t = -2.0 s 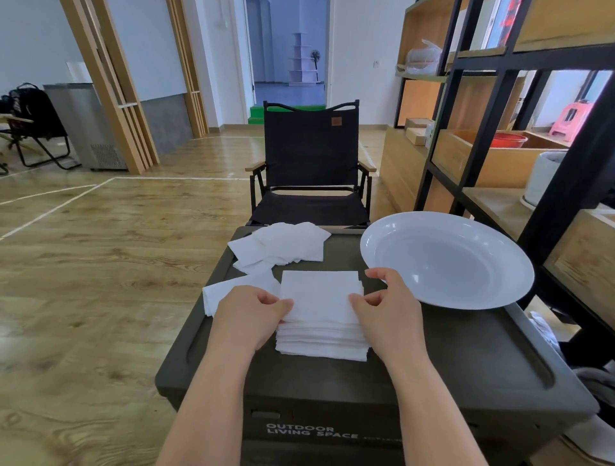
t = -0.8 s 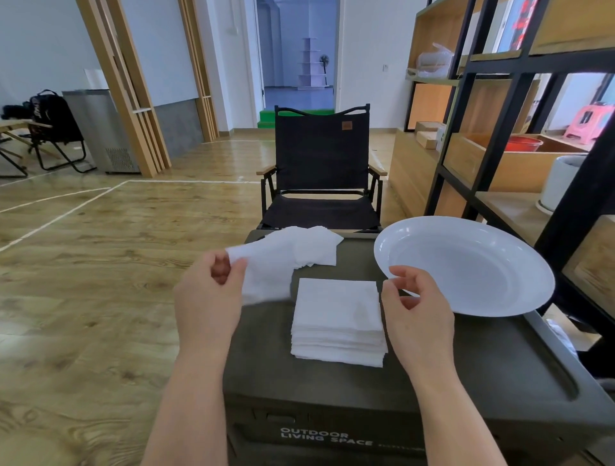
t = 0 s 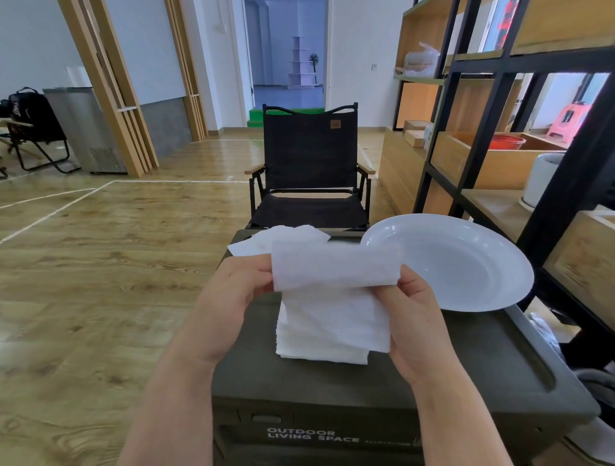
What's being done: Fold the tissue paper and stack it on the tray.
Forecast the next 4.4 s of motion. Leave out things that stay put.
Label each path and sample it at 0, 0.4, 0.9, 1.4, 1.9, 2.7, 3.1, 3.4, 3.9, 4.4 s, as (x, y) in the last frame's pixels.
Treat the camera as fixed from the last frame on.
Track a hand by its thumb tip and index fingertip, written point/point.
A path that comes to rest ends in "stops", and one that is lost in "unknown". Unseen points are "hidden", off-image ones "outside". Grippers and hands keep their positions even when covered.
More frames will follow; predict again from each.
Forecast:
white tissue: (335, 288) (340, 302) (331, 289) (321, 299) (319, 301) (319, 301) hidden hidden hidden hidden
white tissue: hidden hidden hidden hidden hidden (291, 226) (328, 286) (326, 286) (322, 298) (321, 308)
left hand: (275, 264)/(323, 267) (305, 265)/(310, 263) (301, 269)/(307, 286) (291, 280)/(286, 287) (291, 263)/(275, 260) (287, 215)/(283, 206) (298, 262)/(302, 262) (288, 271)/(294, 278) (281, 285)/(285, 296) (285, 298)/(279, 296)
right hand: (362, 271)/(353, 271) (361, 265)/(362, 254) (362, 262)/(380, 245) (350, 293)/(365, 275) (349, 302)/(361, 292) (343, 265)/(346, 250) (351, 272)/(347, 274) (350, 280)/(357, 262) (347, 295)/(363, 265) (347, 305)/(360, 271)

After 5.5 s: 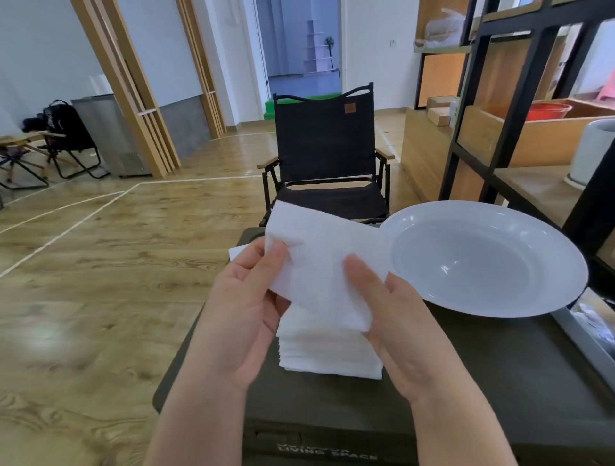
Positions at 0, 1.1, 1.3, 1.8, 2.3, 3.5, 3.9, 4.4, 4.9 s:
white tissue: (325, 265) (330, 307) (329, 307) (336, 313) (336, 314) hidden hidden hidden hidden
white tissue: hidden (311, 256) (311, 256) (311, 256) (311, 256) (338, 285) (330, 307) (333, 316) (334, 315)
left hand: (286, 244)/(301, 236) (287, 291)/(296, 297) (281, 291)/(277, 328) (287, 295)/(295, 310) (271, 269)/(267, 259) (314, 276)/(323, 273) (302, 291)/(303, 307) (295, 293)/(285, 323) (270, 295)/(253, 283)
right hand: (343, 259)/(327, 257) (367, 290)/(373, 300) (382, 299)/(379, 327) (370, 303)/(372, 300) (384, 284)/(392, 289) (363, 267)/(354, 268) (363, 286)/(362, 299) (369, 310)/(378, 318) (376, 287)/(385, 301)

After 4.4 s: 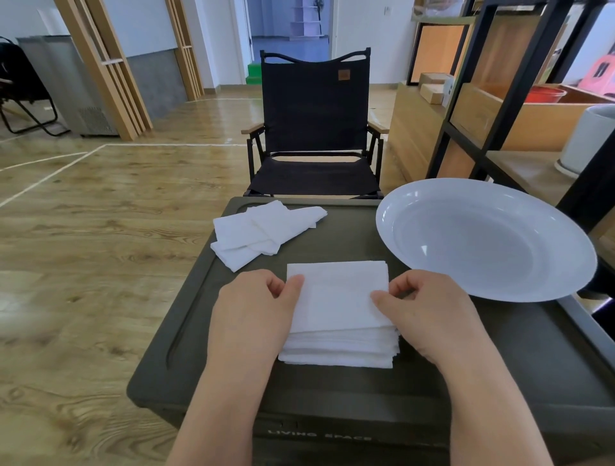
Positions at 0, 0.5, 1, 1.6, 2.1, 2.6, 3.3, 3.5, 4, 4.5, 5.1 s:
white tissue: (240, 231) (240, 231) (274, 239) (341, 272) (369, 250) (360, 272) (337, 271) (349, 281) (341, 283) (338, 294) (338, 294)
left hand: (294, 270)/(281, 302) (263, 271)/(243, 257) (234, 234)/(237, 239) (305, 256)/(319, 242) (332, 266)/(301, 213) (309, 253)/(322, 242) (306, 243)/(317, 243) (312, 241)/(321, 259) (292, 256)/(298, 269) (265, 273)/(250, 252) (218, 244)/(217, 236)
right hand: (374, 289)/(384, 298) (385, 265)/(395, 280) (381, 246)/(386, 254) (351, 265)/(358, 224) (378, 242)/(422, 183) (432, 224)/(419, 180) (368, 253)/(349, 245) (384, 231)/(366, 234) (369, 272)/(375, 295) (367, 287)/(395, 292) (385, 250)/(407, 264)

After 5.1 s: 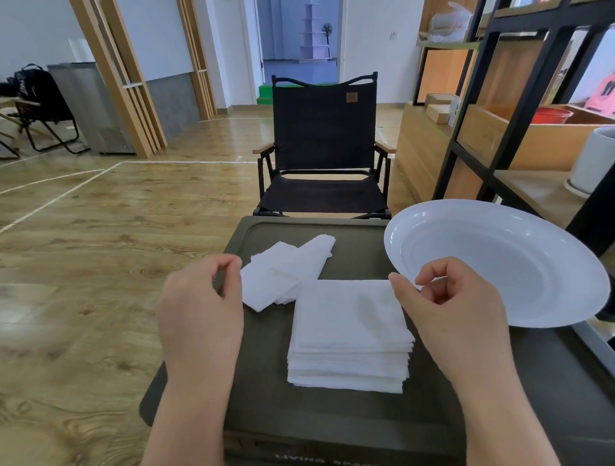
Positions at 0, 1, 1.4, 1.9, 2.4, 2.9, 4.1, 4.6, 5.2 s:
white tissue: (262, 283) (337, 290) (353, 299) (347, 314) (344, 315) (344, 315) hidden hidden hidden
white tissue: (309, 259) (309, 259) (309, 259) (309, 259) (309, 259) (314, 265) (366, 294) (343, 308) (341, 311)
left hand: (231, 265)/(230, 257) (292, 247)/(306, 251) (306, 278)/(315, 298) (284, 282)/(280, 323) (263, 263)/(259, 275) (278, 254)/(272, 255) (316, 268)/(328, 279) (299, 290)/(296, 304) (270, 306)/(266, 296)
right hand: (393, 274)/(416, 288) (360, 278)/(353, 248) (382, 277)/(377, 293) (398, 285)/(395, 305) (399, 286)/(406, 332) (402, 279)/(390, 297) (383, 277)/(383, 281) (375, 292)/(390, 263) (384, 271)/(398, 252)

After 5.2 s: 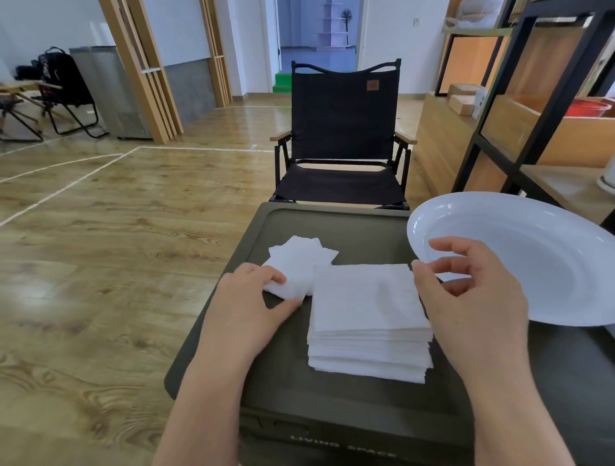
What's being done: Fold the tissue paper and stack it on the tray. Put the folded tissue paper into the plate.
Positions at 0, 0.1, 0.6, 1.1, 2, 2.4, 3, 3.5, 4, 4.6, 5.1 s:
stack of folded white tissues: (368, 348) (368, 348) (368, 348) (368, 348) (368, 348) (368, 348) (368, 348) (368, 348) (368, 348) (368, 348) (371, 318)
white tissue: (296, 268) (293, 268) (387, 255) (372, 290) (363, 299) (363, 299) hidden hidden hidden hidden hidden
white tissue: hidden hidden (310, 293) (310, 293) (303, 263) (293, 226) (376, 240) (373, 273) (366, 293) (364, 293) hidden
left hand: (290, 291)/(287, 281) (280, 283)/(286, 284) (321, 251)/(337, 256) (336, 262)/(330, 283) (298, 283)/(296, 269) (262, 231)/(268, 237) (356, 264)/(375, 245) (338, 272)/(354, 257) (323, 271)/(322, 282) (315, 266)/(293, 307) (350, 280)/(323, 317)
right hand: (412, 259)/(429, 240) (407, 260)/(421, 241) (388, 261)/(390, 241) (407, 264)/(418, 303) (393, 283)/(415, 304) (420, 253)/(426, 273) (402, 247)/(394, 229) (408, 255)/(425, 220) (399, 272)/(421, 240) (409, 281)/(423, 277) (391, 300)/(408, 333)

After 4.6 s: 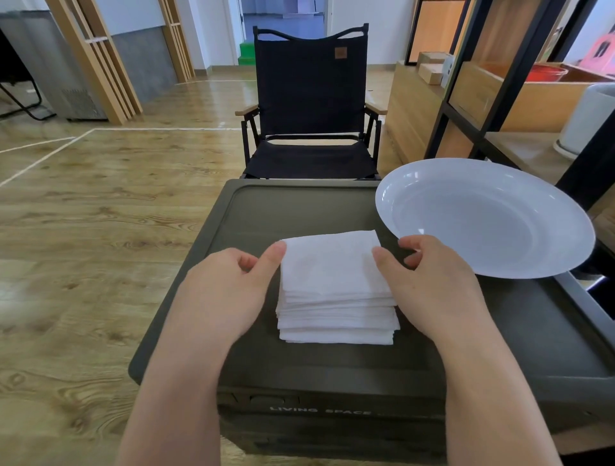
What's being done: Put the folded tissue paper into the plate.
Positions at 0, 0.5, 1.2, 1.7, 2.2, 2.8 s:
stack of folded white tissues: (336, 293) (337, 285) (319, 252) (352, 243) (490, 167) (466, 207)
left hand: (280, 239)/(262, 283) (318, 251)/(293, 290) (290, 251)/(297, 241) (297, 234)/(323, 228) (438, 169)/(451, 170) (425, 178)/(405, 178)
right hand: (377, 247)/(390, 244) (360, 268)/(378, 299) (353, 240)/(348, 247) (386, 233)/(401, 231) (512, 161)/(508, 171) (503, 193)/(525, 187)

